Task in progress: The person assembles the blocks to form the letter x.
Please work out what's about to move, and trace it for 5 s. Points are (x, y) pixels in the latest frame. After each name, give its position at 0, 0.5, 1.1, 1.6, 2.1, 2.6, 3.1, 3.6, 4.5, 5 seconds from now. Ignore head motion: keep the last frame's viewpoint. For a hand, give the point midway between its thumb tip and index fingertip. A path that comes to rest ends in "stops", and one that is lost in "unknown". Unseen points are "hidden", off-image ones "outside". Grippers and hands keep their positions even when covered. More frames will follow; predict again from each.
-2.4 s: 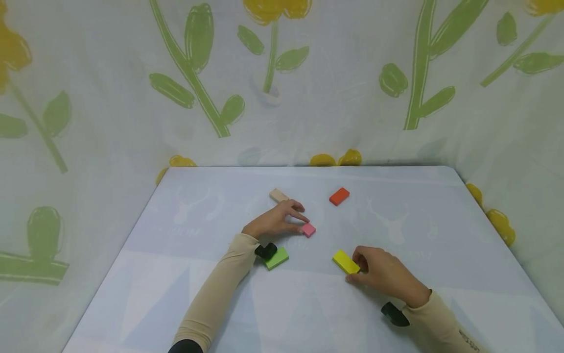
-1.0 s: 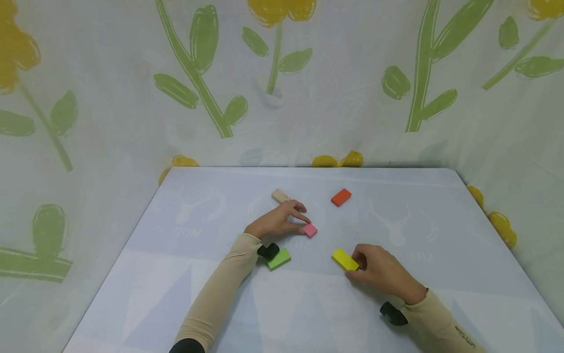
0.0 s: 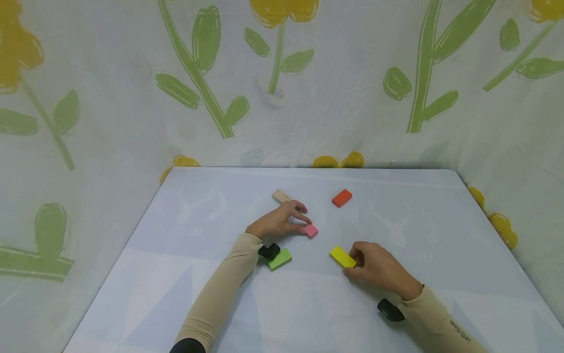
yellow rectangular block: (343, 258) (341, 257) (339, 254) (337, 252) (334, 250) (334, 248) (332, 249) (330, 247) (328, 246) (326, 245)
right hand: (347, 269) (346, 267) (343, 265) (341, 263) (339, 261) (337, 260) (336, 259) (334, 257) (332, 256) (330, 254)

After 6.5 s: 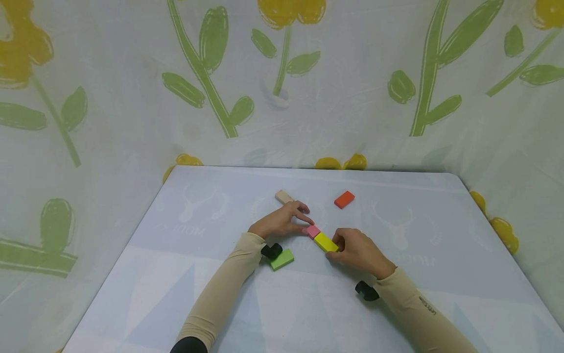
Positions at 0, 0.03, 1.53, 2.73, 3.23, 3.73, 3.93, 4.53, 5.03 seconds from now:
right hand: (329, 254) (329, 254) (329, 253) (327, 253) (327, 254) (327, 250) (330, 245) (331, 229) (328, 228)

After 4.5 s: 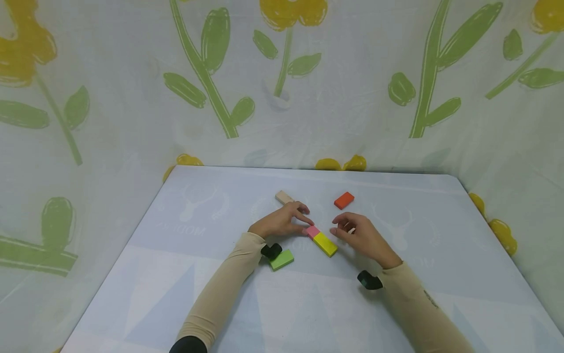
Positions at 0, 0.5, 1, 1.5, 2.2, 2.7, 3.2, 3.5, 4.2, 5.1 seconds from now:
left hand: (309, 230) (309, 230) (309, 230) (309, 230) (310, 229) (309, 229) (310, 228) (309, 222) (301, 209) (276, 232)
right hand: (331, 230) (328, 228) (324, 231) (321, 233) stops

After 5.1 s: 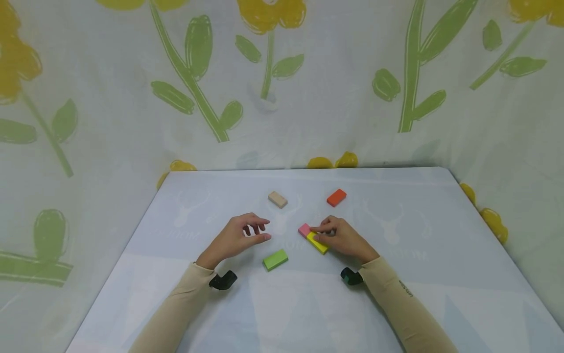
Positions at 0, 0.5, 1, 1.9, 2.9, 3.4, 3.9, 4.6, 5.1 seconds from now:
green rectangular block: (275, 260) (275, 260) (275, 260) (276, 258) (276, 258) (276, 257) (279, 254) (282, 251) (285, 249)
left hand: (267, 232) (267, 250) (269, 260) (270, 266) (269, 265) (269, 263) (272, 260) (275, 257) (279, 255)

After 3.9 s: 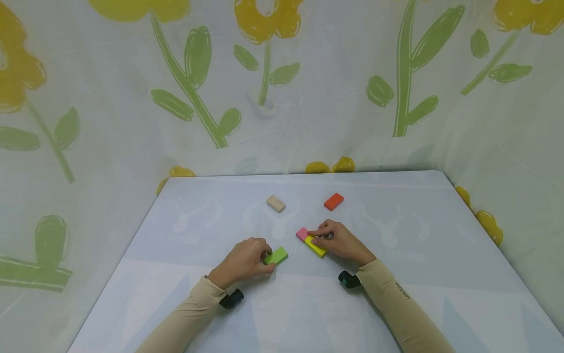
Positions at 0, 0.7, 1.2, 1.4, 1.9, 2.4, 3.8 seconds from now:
green rectangular block: (277, 257) (280, 254) (282, 252) (283, 251) (286, 249) (289, 247) (293, 244)
left hand: (270, 263) (273, 259) (277, 258) (278, 257) (281, 254) (284, 253) (287, 250)

